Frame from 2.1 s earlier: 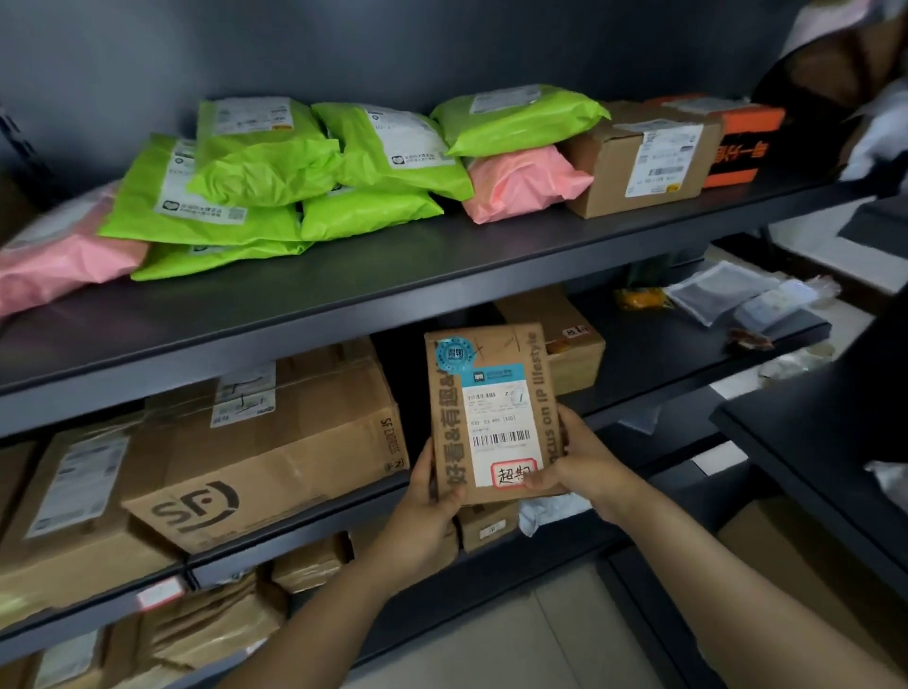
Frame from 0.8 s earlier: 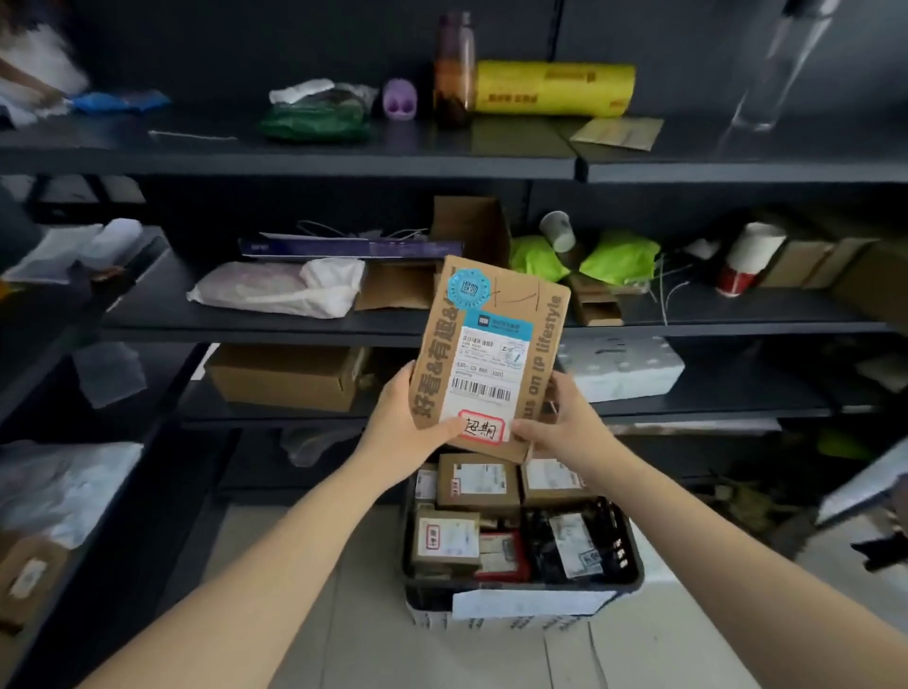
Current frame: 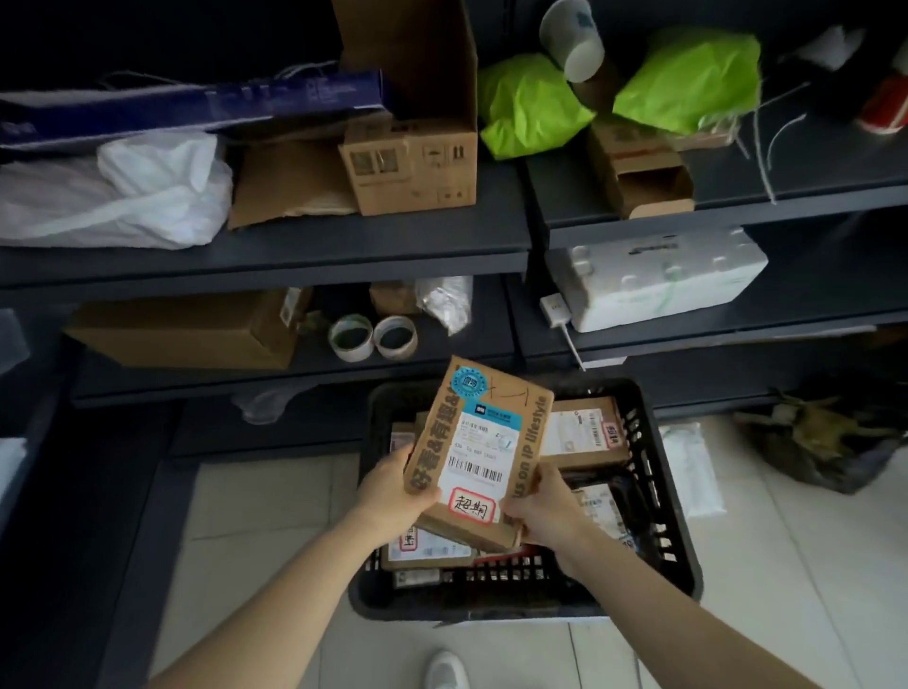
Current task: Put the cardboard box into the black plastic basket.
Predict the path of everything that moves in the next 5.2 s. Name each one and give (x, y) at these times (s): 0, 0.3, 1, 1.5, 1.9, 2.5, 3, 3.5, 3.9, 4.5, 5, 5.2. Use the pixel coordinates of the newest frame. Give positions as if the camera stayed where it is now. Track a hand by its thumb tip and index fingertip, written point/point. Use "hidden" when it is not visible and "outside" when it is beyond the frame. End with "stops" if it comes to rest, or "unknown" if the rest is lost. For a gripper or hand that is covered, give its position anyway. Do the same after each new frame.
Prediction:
printed cardboard box with blue sticker: (480, 452) (482, 440) (434, 436) (429, 436) (428, 444) stops
left hand: (442, 487)/(434, 445) (424, 415)/(424, 378) (396, 453)/(384, 399) (342, 476)/(337, 429) outside unknown
right hand: (495, 503)/(513, 469) (455, 484)/(471, 462) (471, 452)/(486, 441) (464, 458)/(480, 417) (148, 438)/(138, 324) unknown

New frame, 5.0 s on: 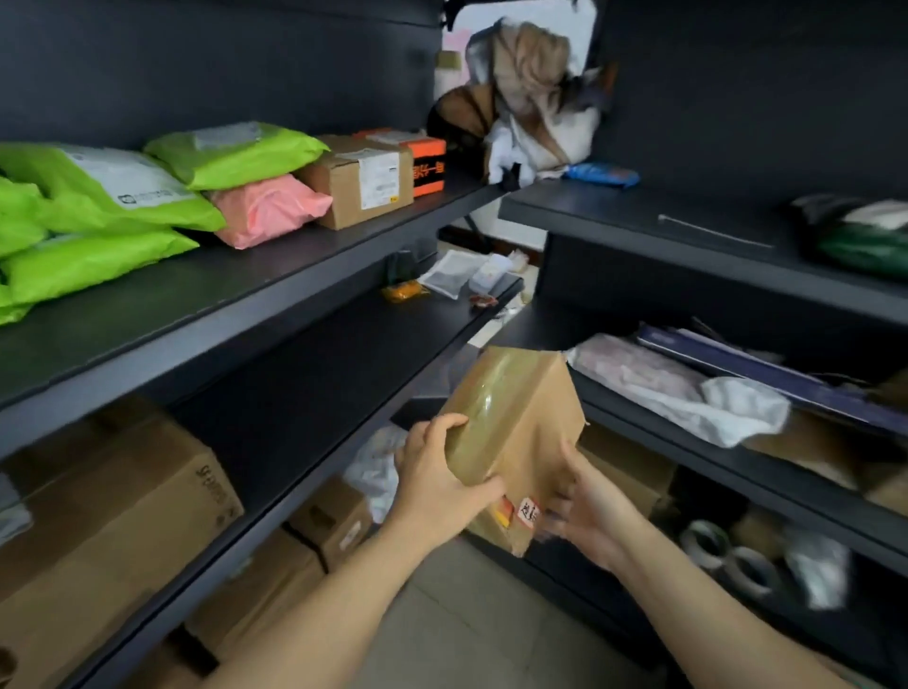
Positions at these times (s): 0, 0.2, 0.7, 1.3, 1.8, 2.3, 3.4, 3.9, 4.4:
cardboard box with yellowish tape: (511, 443) (643, 499) outside outside outside outside outside hidden hidden
left hand: (501, 477)/(468, 415) (622, 544)/(596, 459) outside outside outside outside outside/(875, 602) (521, 609)/(490, 552) (315, 530)/(309, 484)
right hand: (551, 439)/(538, 455) (721, 463)/(689, 476) outside outside outside outside outside (699, 564)/(658, 489) (491, 494)/(474, 433)

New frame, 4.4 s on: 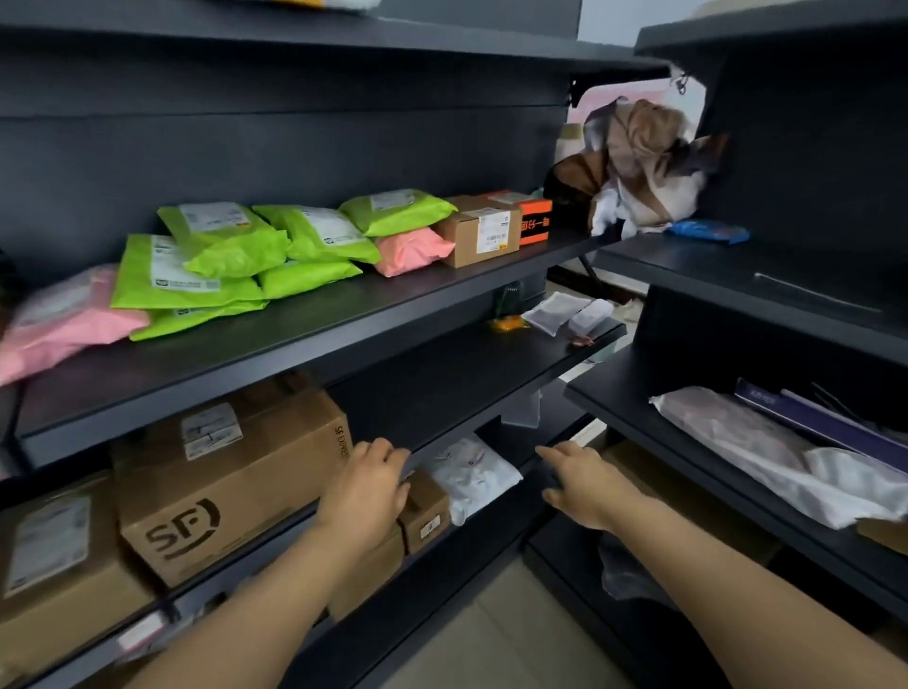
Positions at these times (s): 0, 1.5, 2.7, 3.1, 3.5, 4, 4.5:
left hand: (406, 476)/(406, 444) (420, 521)/(415, 490) (392, 550)/(362, 508) (360, 564)/(333, 530) (330, 591)/(282, 561) (230, 635)/(187, 622) (208, 652)/(174, 619)
right hand: (542, 488)/(536, 438) (447, 500)/(441, 481) (384, 514)/(380, 496) (365, 528)/(358, 495) (323, 561)/(315, 534) (251, 624)/(236, 590) (231, 632)/(259, 584)

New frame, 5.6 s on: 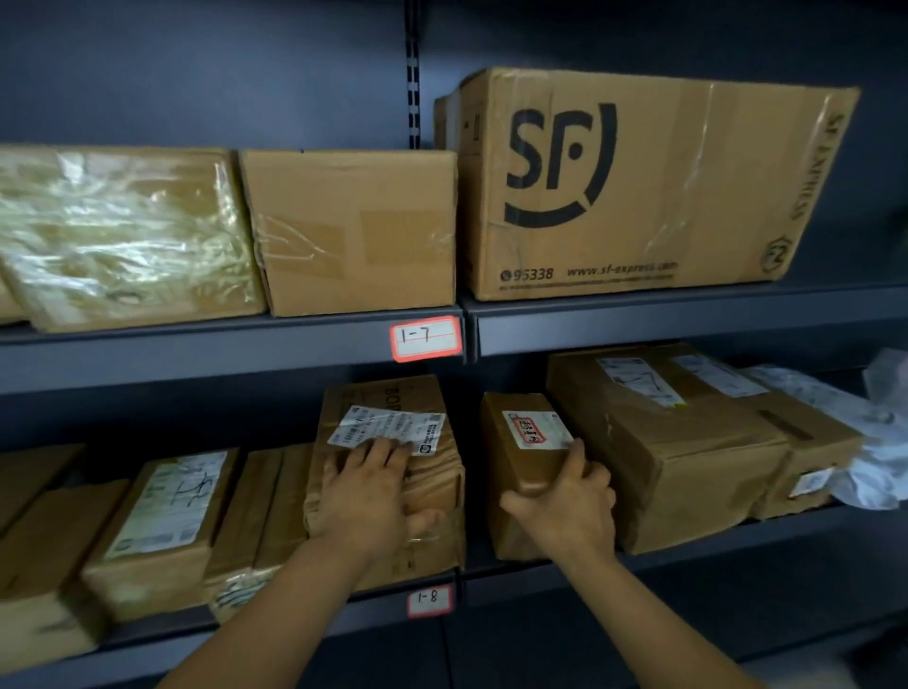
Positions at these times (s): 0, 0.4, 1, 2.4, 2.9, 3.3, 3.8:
small cardboard box with red-bordered sticker: (532, 469) (630, 482) hidden hidden hidden hidden hidden
left hand: (445, 500)/(413, 428) (564, 519)/(508, 407) unknown
right hand: (498, 492)/(580, 430) (654, 547)/(721, 427) unknown

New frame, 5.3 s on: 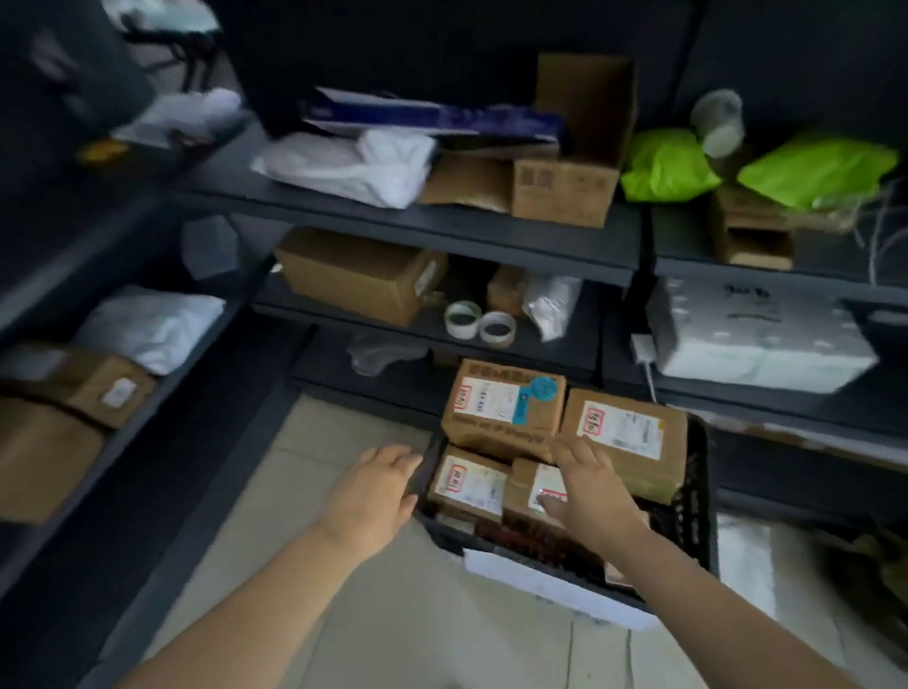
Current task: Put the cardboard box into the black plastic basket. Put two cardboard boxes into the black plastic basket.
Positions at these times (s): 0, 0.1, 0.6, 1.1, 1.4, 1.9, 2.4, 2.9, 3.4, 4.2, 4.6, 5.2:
left hand: (419, 484)/(426, 439) (339, 507)/(346, 451) outside unknown
right hand: (537, 492)/(542, 433) (473, 473)/(475, 410) outside unknown

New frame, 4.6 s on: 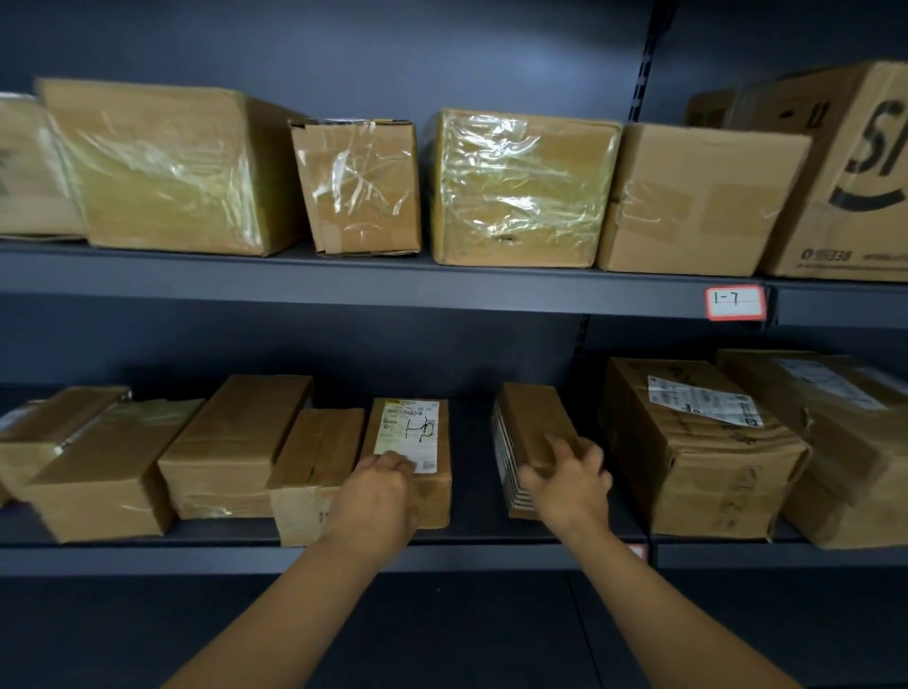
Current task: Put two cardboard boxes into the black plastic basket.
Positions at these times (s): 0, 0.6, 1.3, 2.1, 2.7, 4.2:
narrow cardboard box with striped tape: (536, 448) (506, 465) (522, 449) (287, 429) (222, 450) (231, 465)
small cardboard box with scribbled label: (407, 459) (407, 459) (407, 459) (405, 462) (508, 454) (544, 454)
small plain cardboard box: (315, 473) (315, 473) (315, 473) (315, 473) (315, 473) (411, 473)
left hand: (422, 486)/(424, 437) (428, 489)/(425, 442) (413, 478)/(422, 435) (292, 435)/(269, 395) (211, 447)/(206, 418) (212, 470)/(210, 427)
right hand: (523, 460)/(549, 430) (521, 458)/(536, 438) (550, 451)/(556, 445) (388, 423)/(385, 416) (474, 493)/(484, 442) (409, 454)/(425, 411)

